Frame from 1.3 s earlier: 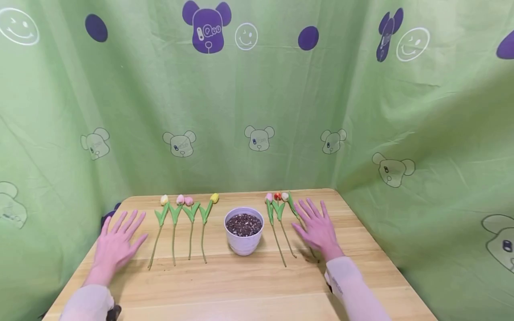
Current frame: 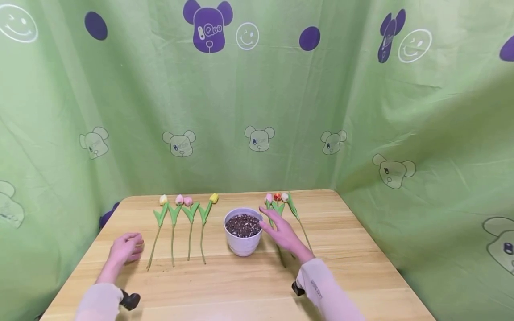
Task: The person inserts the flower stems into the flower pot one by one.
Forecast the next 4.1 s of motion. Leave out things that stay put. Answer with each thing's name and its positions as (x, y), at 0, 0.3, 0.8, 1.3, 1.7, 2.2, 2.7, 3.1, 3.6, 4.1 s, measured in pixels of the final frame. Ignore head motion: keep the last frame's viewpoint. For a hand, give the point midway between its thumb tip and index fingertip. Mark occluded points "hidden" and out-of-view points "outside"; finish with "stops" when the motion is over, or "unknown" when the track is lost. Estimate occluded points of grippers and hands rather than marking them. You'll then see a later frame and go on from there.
cream-yellow artificial tulip: (159, 228) (159, 228) (159, 228) (160, 229) (159, 230) (159, 230) (159, 230) (162, 229) (162, 227) (169, 221)
left hand: (154, 233) (157, 235) (165, 236) (171, 242) (170, 242) (170, 242) (171, 243) (172, 241) (173, 239) (181, 234)

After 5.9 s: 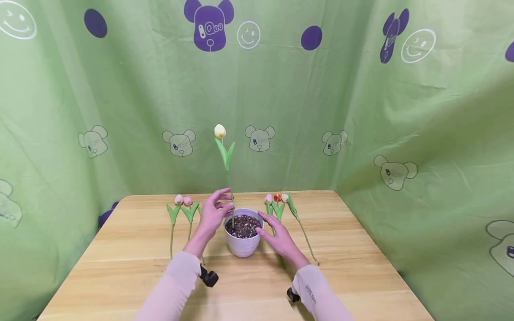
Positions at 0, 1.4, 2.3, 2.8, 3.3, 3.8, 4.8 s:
cream-yellow artificial tulip: (228, 174) (252, 178) (257, 184) (258, 186) (258, 185) (259, 186) (253, 186)
left hand: (245, 196) (267, 200) (269, 205) stops

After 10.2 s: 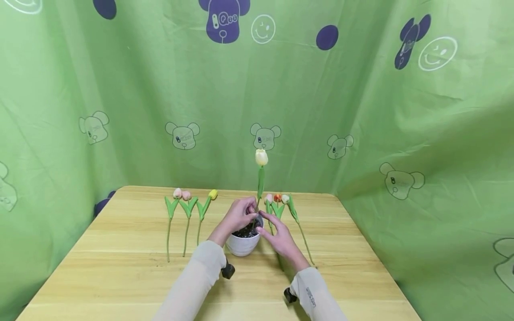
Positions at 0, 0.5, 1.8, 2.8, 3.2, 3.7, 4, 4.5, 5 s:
cream-yellow artificial tulip: (259, 194) (260, 193) (254, 188) (253, 182) (258, 186) (260, 190) (260, 190) (263, 192) (265, 194)
left hand: (269, 213) (270, 214) (268, 208) (269, 197) (270, 202) (269, 206) (270, 207) (271, 208) (271, 211)

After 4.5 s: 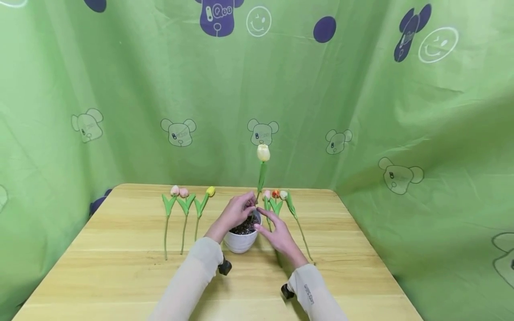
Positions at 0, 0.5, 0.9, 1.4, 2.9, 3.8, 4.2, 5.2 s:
cream-yellow artificial tulip: (260, 189) (262, 191) (261, 191) (259, 187) (252, 182) stops
left hand: (268, 206) (268, 208) (268, 209) (268, 206) (265, 206) (264, 203) (259, 199) (190, 210)

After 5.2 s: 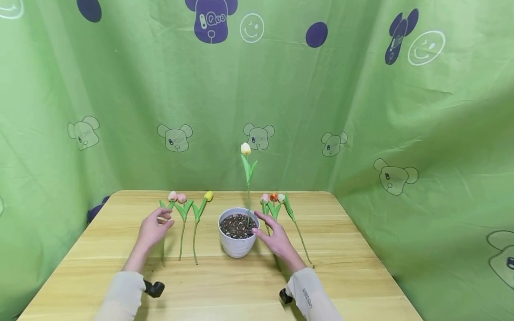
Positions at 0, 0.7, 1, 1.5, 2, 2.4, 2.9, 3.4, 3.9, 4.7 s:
pale pink artificial tulip: (165, 226) (165, 226) (166, 225) (167, 225) (167, 219) (176, 206) (192, 192) (211, 179) (227, 172) (237, 173)
left hand: (187, 214) (176, 230) (181, 231) (180, 234) (180, 230) (188, 220) (205, 207) (224, 195) (240, 190) (252, 190)

